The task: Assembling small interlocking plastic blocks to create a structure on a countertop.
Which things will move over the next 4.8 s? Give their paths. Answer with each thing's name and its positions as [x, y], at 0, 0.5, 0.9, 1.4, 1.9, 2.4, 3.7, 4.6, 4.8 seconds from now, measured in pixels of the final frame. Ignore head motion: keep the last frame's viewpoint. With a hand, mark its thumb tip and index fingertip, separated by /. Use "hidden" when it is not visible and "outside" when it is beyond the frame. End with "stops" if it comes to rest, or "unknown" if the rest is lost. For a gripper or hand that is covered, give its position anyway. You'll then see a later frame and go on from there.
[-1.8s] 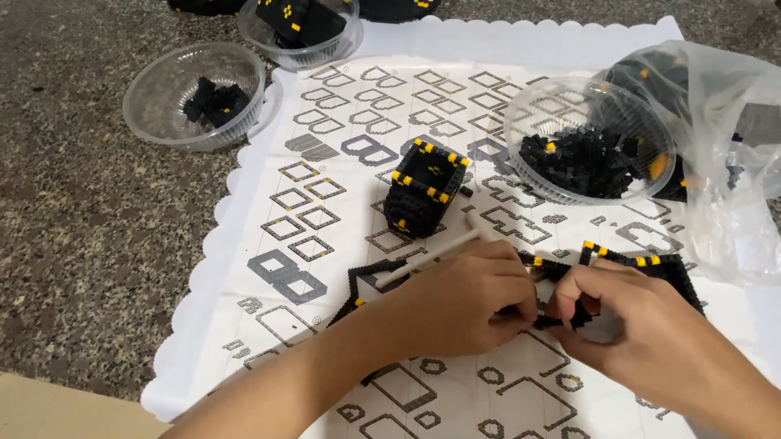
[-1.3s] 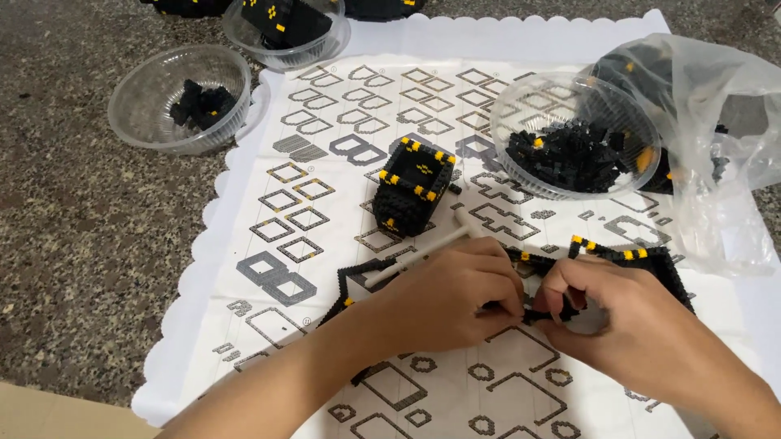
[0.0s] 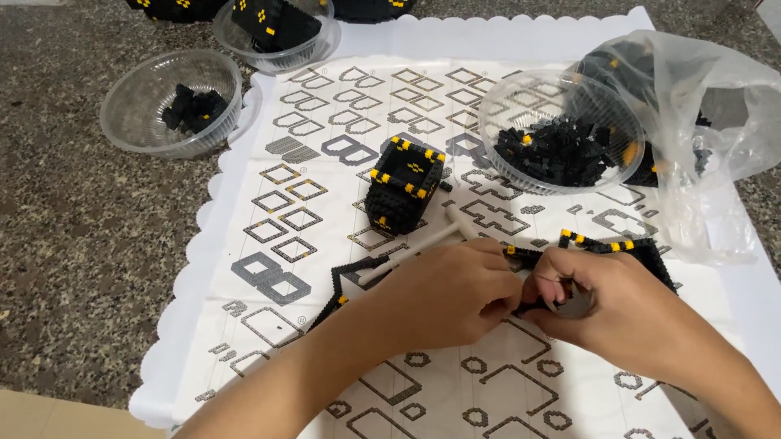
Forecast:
black block frame with yellow accents: [525, 282] [526, 281] [525, 281] [524, 279] [523, 279] [526, 279] [519, 261] [523, 278] [523, 279]
left hand: [506, 302]/[500, 309] [510, 307]/[503, 307] [512, 307]/[496, 315] [501, 308]/[527, 294] [505, 311]/[496, 316] [508, 311]/[498, 321] [500, 315]/[511, 331] [453, 240]/[447, 223] [469, 255]/[470, 239]

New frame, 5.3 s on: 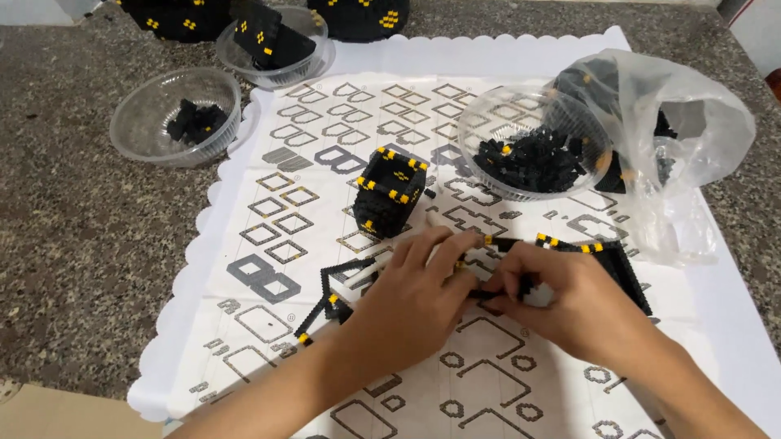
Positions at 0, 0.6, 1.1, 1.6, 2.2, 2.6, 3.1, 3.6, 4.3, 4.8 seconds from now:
black block frame with yellow accents: [494, 268] [523, 232] [513, 235] [507, 284] [508, 284] [490, 294] [484, 287] stops
left hand: [474, 289]/[461, 285] [477, 262]/[496, 258] [472, 274]/[484, 259] [474, 276]/[491, 247] [469, 257]/[478, 247] [474, 256]/[482, 242] [471, 264]/[478, 250] [470, 257]/[472, 237] [476, 256]/[467, 263] [476, 258]/[469, 266]
right hand: [496, 305]/[521, 299] [530, 279]/[581, 287] [514, 283]/[547, 291] [493, 285]/[524, 281] [498, 271]/[493, 241] [502, 273]/[489, 246] [493, 273]/[483, 242] [498, 267]/[479, 244] [500, 268]/[486, 245] [500, 272]/[488, 246]

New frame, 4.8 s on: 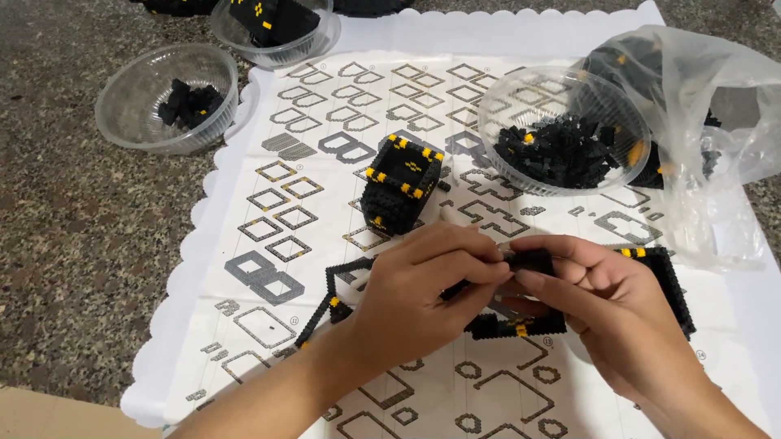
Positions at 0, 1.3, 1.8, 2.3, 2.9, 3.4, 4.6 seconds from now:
black block frame with yellow accents: [512, 295] [520, 295] [519, 294] [520, 295] [517, 296] [509, 291] [515, 244]
left hand: [506, 268]/[498, 278] [509, 266]/[500, 280] [510, 265]/[498, 278] [510, 265]/[502, 278] [511, 266]/[493, 285] [498, 267]/[493, 276] [505, 217]/[499, 228]
right hand: [526, 279]/[512, 247] [546, 264]/[515, 245] [545, 264]/[514, 242] [545, 263]/[514, 244] [546, 266]/[514, 247] [539, 255]/[510, 246] [562, 214]/[532, 195]

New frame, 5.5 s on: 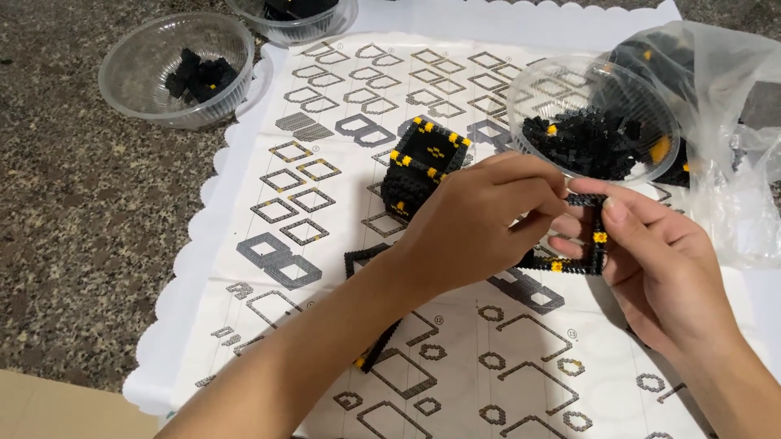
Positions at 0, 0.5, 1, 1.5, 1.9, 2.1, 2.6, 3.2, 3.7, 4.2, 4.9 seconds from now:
black block frame with yellow accents: [556, 234] [557, 235] [555, 237] [556, 239] [556, 242] [556, 243] [555, 243] [559, 243] [558, 243] [555, 245] [544, 257]
left hand: [554, 202]/[555, 213] [554, 206]/[551, 217] [556, 208]/[552, 218] [553, 209]/[555, 220] [555, 215]/[552, 223] [554, 215]/[550, 225] [552, 214]/[547, 224] [556, 215]/[557, 222] [555, 216]/[556, 223] [554, 218]/[549, 226] [551, 229]/[541, 236]
right hand: [608, 206]/[571, 185] [608, 207]/[571, 189] [607, 210]/[572, 191] [610, 209]/[572, 192] [607, 212]/[571, 196] [608, 214]/[572, 196] [608, 214]/[572, 197] [611, 212]/[572, 196] [606, 212]/[569, 196] [604, 215]/[569, 199] [591, 228]/[564, 210]

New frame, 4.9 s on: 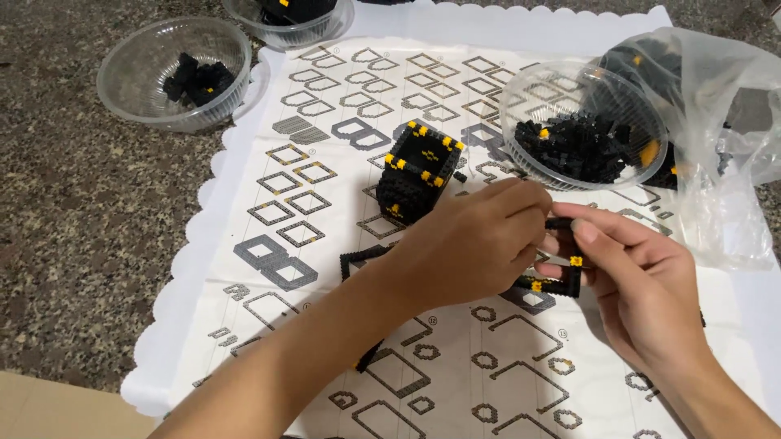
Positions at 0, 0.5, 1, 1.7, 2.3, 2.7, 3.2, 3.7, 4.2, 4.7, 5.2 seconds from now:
black block frame with yellow accents: [537, 257] [538, 262] [542, 261] [540, 262] [536, 264] [539, 268] [549, 267] [556, 270] [559, 272] [565, 267] [565, 270]
left hand: [543, 229]/[533, 236] [542, 233]/[545, 246] [548, 234]/[554, 245] [547, 240]/[545, 246] [541, 237]/[530, 246] [538, 239]/[529, 250] [541, 232]/[537, 236] [548, 241]/[562, 223] [559, 245]/[559, 228] [572, 255]/[578, 229] [579, 249]/[583, 209]
right hand: [582, 229]/[556, 211] [578, 233]/[552, 218] [586, 230]/[558, 215] [583, 230]/[557, 216] [578, 233]/[551, 219] [557, 237]/[542, 220] [556, 241]/[549, 218] [565, 243]/[554, 218] [566, 248]/[561, 222] [580, 237]/[569, 214] [597, 238]/[579, 219]

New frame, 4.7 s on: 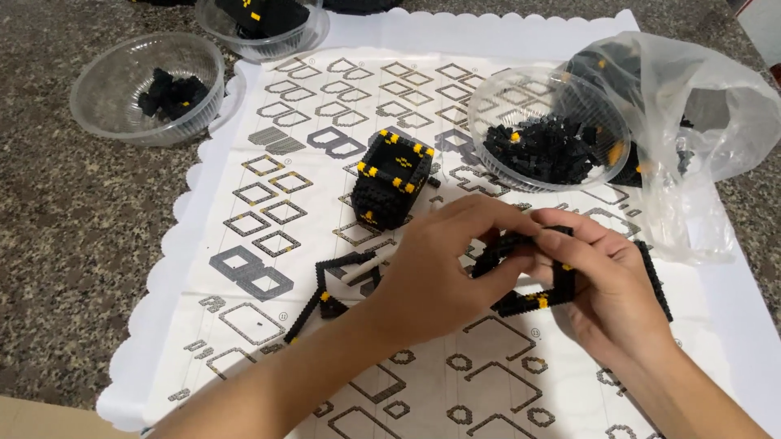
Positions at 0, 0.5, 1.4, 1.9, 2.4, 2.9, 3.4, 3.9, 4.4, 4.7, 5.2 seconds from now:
black block frame with yellow accents: [528, 270] [528, 272] [488, 280] [490, 280] [491, 286] [483, 283] [486, 284] stops
small white plastic mallet: [371, 265] [371, 265] [371, 265] [371, 265] [398, 242] [443, 239] [520, 235] [515, 240] [522, 232] [533, 237] [538, 216]
left hand: [529, 258]/[533, 233] [531, 252]/[532, 213] [477, 254]/[483, 241] [489, 259]/[488, 239] [469, 261]/[475, 259] [418, 251]/[437, 214] [501, 238]/[507, 235] [504, 242]/[494, 254] [506, 236]/[496, 249] [517, 243]/[525, 235] [522, 218]/[494, 238]
right hand: [546, 239]/[536, 217] [562, 240]/[546, 221] [504, 275]/[494, 246] [504, 276]/[501, 235] [502, 276]/[498, 245] [504, 274]/[496, 231] [502, 272]/[512, 227] [508, 272]/[502, 226] [506, 271]/[505, 226] [507, 270]/[503, 226] [497, 279]/[505, 228]

